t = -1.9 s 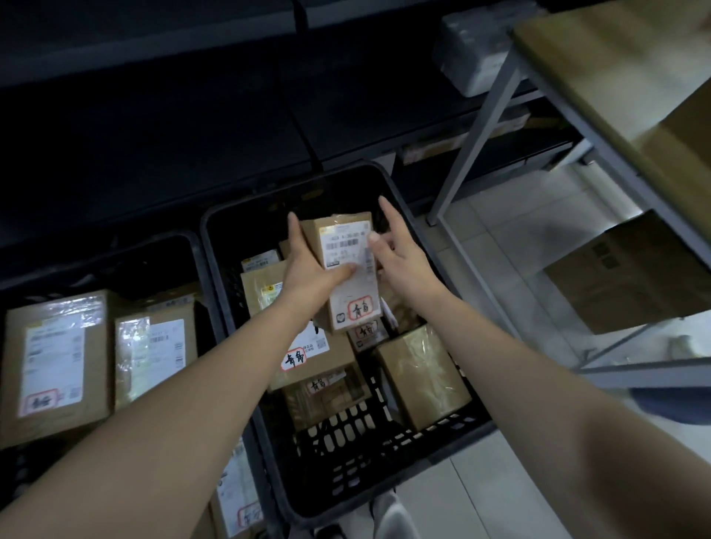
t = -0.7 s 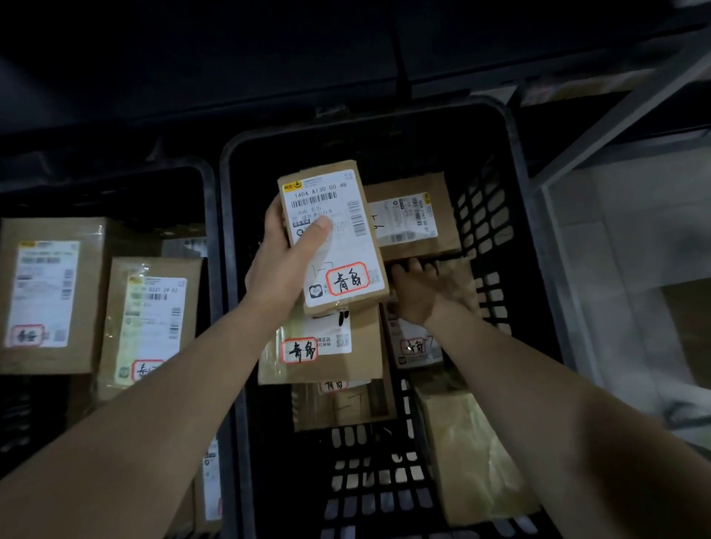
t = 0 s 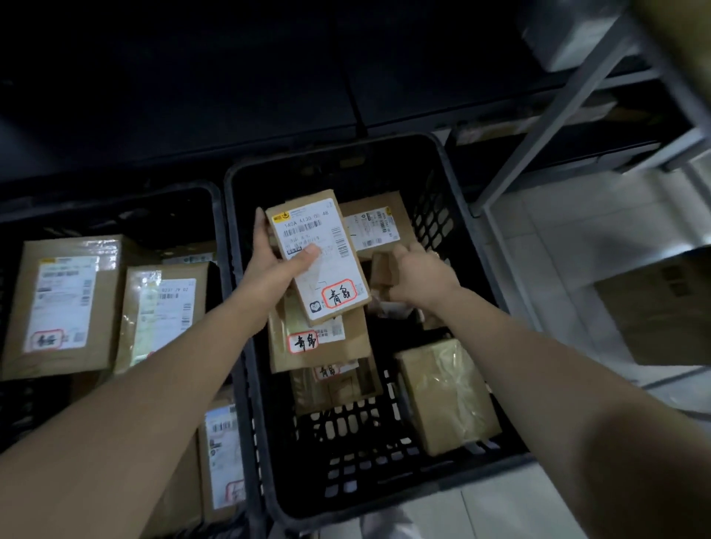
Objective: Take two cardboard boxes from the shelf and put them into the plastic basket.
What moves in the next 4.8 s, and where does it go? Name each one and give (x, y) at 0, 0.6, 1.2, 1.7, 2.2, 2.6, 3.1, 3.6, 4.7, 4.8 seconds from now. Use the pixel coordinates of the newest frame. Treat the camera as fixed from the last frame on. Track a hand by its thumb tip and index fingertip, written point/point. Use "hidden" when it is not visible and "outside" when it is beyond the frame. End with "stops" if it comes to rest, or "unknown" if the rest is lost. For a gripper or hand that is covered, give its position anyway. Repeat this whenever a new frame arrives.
small cardboard box with white label and red stamp: (319, 258) (292, 369) (345, 430) (343, 439) (324, 440) stops
small taped brown cardboard box: (391, 287) (396, 403) (389, 427) (376, 434) stops
small cardboard box marked 1-7: (422, 285) (422, 285) (422, 285) (422, 285) (422, 285) (432, 286) (415, 310) (407, 282) (354, 408) (350, 401)
left hand: (315, 250)/(264, 207) (281, 398)/(241, 320) (305, 468)/(323, 410) (326, 449)/(328, 440) (383, 345)/(397, 310) (358, 266)/(356, 239) (358, 264)/(351, 249) (363, 273)/(357, 234) (347, 451)/(369, 362) (345, 430)/(369, 360)
right hand: (384, 291)/(395, 255) (386, 395)/(424, 337) (398, 457)/(385, 399) (373, 434)/(372, 414) (431, 334)/(434, 304) (404, 281)/(411, 262) (405, 282)/(401, 263) (400, 262)/(422, 230) (394, 374)/(397, 360) (398, 371)/(400, 360)

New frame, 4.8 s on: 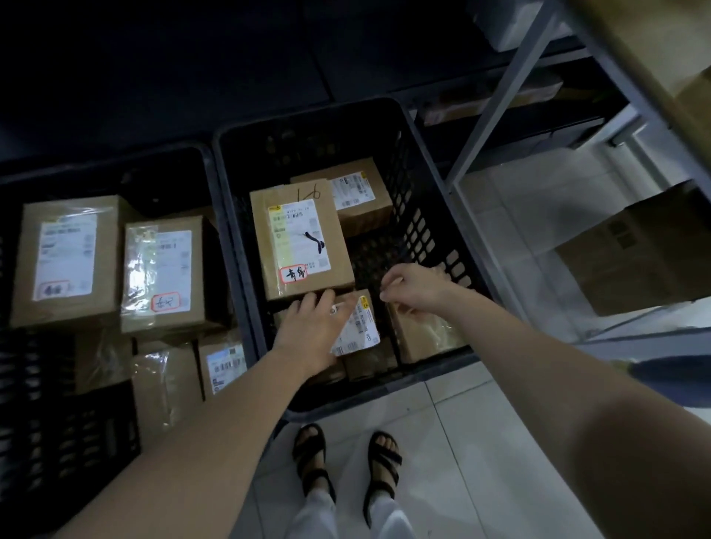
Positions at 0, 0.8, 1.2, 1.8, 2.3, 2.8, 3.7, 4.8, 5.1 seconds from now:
small cardboard box marked 1-7: (339, 328) (327, 305) (320, 309) stops
tape-wrapped cardboard box marked 1-6: (427, 326) (416, 312) (394, 253) (389, 245) (390, 240) (393, 259) (388, 236) stops
large cardboard box with black scribble on label: (301, 239) (301, 239) (301, 239) (301, 239) (301, 239) (301, 239) (285, 202) (397, 227) (422, 284)
left hand: (336, 350)/(353, 288) (329, 309)/(335, 290) (327, 260)/(337, 236) (336, 259)/(344, 222) (314, 258)/(335, 231) (341, 247)/(342, 226) (308, 240)/(284, 200) (375, 194)/(370, 207) (413, 221)/(388, 255)
right hand: (379, 292)/(380, 286) (385, 315)/(410, 271) (379, 248)/(421, 217) (390, 270)/(438, 251) (404, 241)/(457, 239) (412, 271)/(431, 290) (322, 214)/(326, 234) (398, 188)/(412, 203) (402, 220)/(436, 216)

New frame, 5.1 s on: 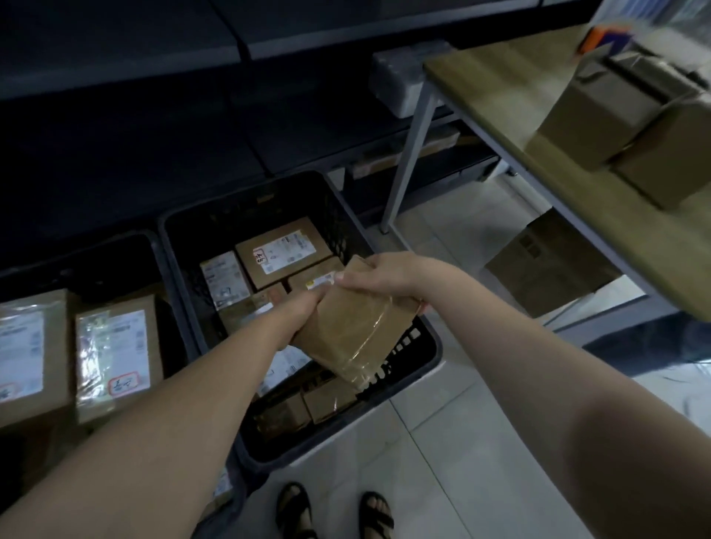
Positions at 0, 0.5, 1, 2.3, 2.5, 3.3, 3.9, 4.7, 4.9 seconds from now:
large cardboard box with black scribble on label: (355, 322) (349, 348) (350, 338) (376, 344) (372, 349) (385, 354) (361, 350) stops
left hand: (341, 272)/(329, 301) (329, 294)/(338, 327) (316, 280)/(316, 330) (368, 345)/(349, 331) (367, 345)/(348, 328) (371, 360)/(364, 330) (285, 365)/(282, 315) (271, 330)/(267, 316) (211, 307)/(209, 293)
right hand: (328, 275)/(360, 264) (329, 301)/(363, 293) (335, 289)/(368, 294) (381, 306)/(398, 314) (371, 321)/(371, 282) (392, 372)/(368, 317) (305, 331)/(322, 330) (280, 315)/(280, 310) (224, 294)/(222, 284)

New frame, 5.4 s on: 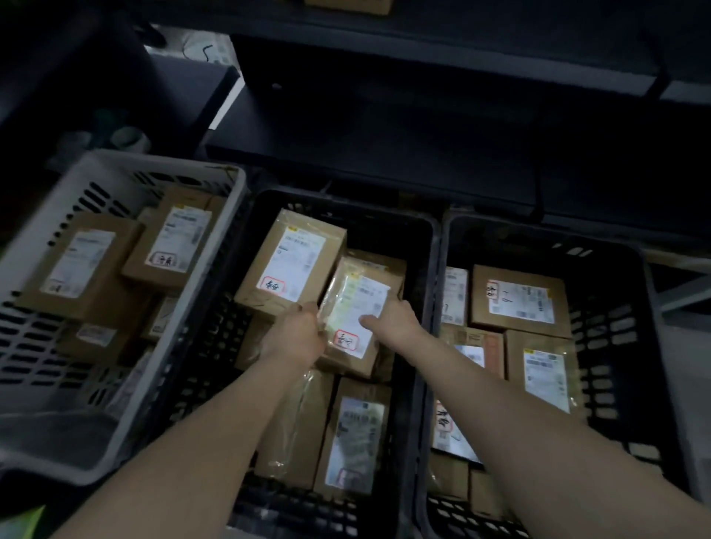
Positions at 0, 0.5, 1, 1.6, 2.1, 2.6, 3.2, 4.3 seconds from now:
cardboard box wrapped in glossy tape: (358, 315) (356, 314) (359, 319) (258, 406) (236, 447) (243, 445) (234, 435) (232, 428)
left hand: (322, 330)/(315, 319) (313, 330)/(310, 319) (327, 326)/(322, 321) (191, 370)/(178, 354) (190, 384)/(201, 365) (210, 378)/(221, 362) (193, 361)/(212, 342) (225, 392)/(231, 380)
right hand: (360, 315)/(378, 303) (360, 311)/(381, 314) (366, 333)/(385, 313) (278, 391)/(282, 368) (227, 402)/(246, 406) (225, 397)/(247, 406) (198, 380)/(226, 376) (243, 403)/(276, 388)

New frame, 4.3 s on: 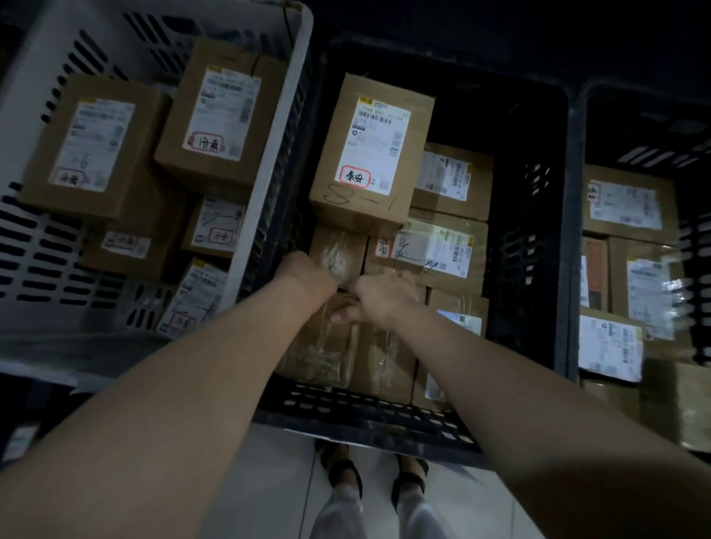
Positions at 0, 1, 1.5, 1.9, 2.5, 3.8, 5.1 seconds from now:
large cardboard box with white label and marker writing: (372, 150) (375, 150) (361, 189) (368, 191) (368, 184) stops
small cardboard box with check-marked label: (193, 300) (193, 300) (193, 300) (193, 300) (193, 300) (179, 315) (204, 303)
left hand: (307, 304)/(307, 292) (371, 219)/(369, 154) (364, 218)/(365, 185) (330, 221)/(333, 203) (124, 144)/(130, 117) (104, 236)/(117, 219) (183, 294)/(191, 298)
right hand: (329, 317)/(355, 302) (394, 157)/(404, 165) (382, 206)/(394, 212) (400, 193)/(405, 168) (173, 115)/(194, 79) (189, 299)/(164, 281) (206, 278)/(224, 289)

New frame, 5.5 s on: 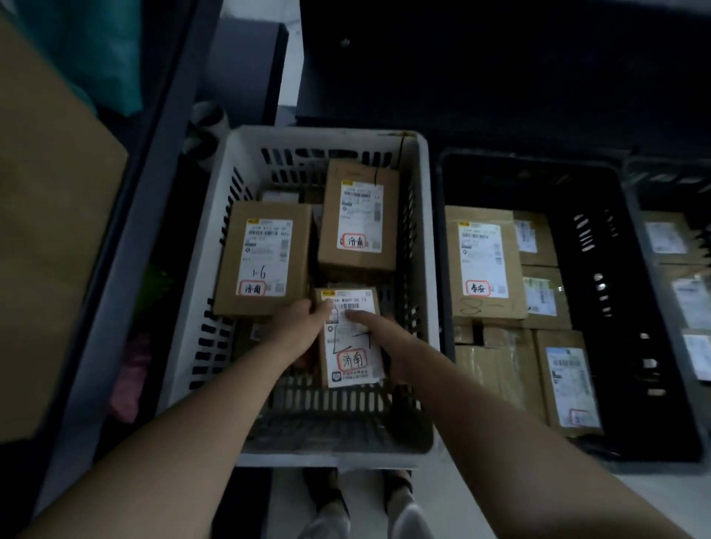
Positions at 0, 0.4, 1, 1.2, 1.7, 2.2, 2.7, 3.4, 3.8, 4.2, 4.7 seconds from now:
small cardboard box with check-marked label: (350, 337) (373, 188) (369, 166) (369, 154) (377, 93) (312, 165) (378, 240) (365, 260) (360, 233) stops
large cardboard box with white label and black line: (360, 218) (360, 218) (367, 230) (367, 225) (350, 183) (259, 226) stops
small cardboard box with scribbled label: (346, 301) (346, 301) (346, 301) (346, 301) (346, 301) (346, 301) (346, 301) (343, 294) (374, 299) stops
left hand: (331, 297)/(330, 317) (324, 181)/(325, 199) (351, 220)/(345, 221) (353, 217)/(343, 214) (318, 172)/(310, 162) (239, 233)/(230, 215) (375, 276)/(366, 241) (353, 313)/(328, 293) (365, 308)/(350, 300) (366, 282)/(372, 301) (358, 277)/(371, 293)
right hand: (344, 317)/(351, 322) (380, 192)/(396, 193) (379, 163)/(391, 171) (374, 138)/(384, 157) (397, 91)/(370, 117) (324, 160)/(326, 175) (362, 231)/(388, 195) (345, 262)/(359, 224) (351, 250)/(355, 203) (353, 249)/(357, 206) (352, 243)/(358, 204)

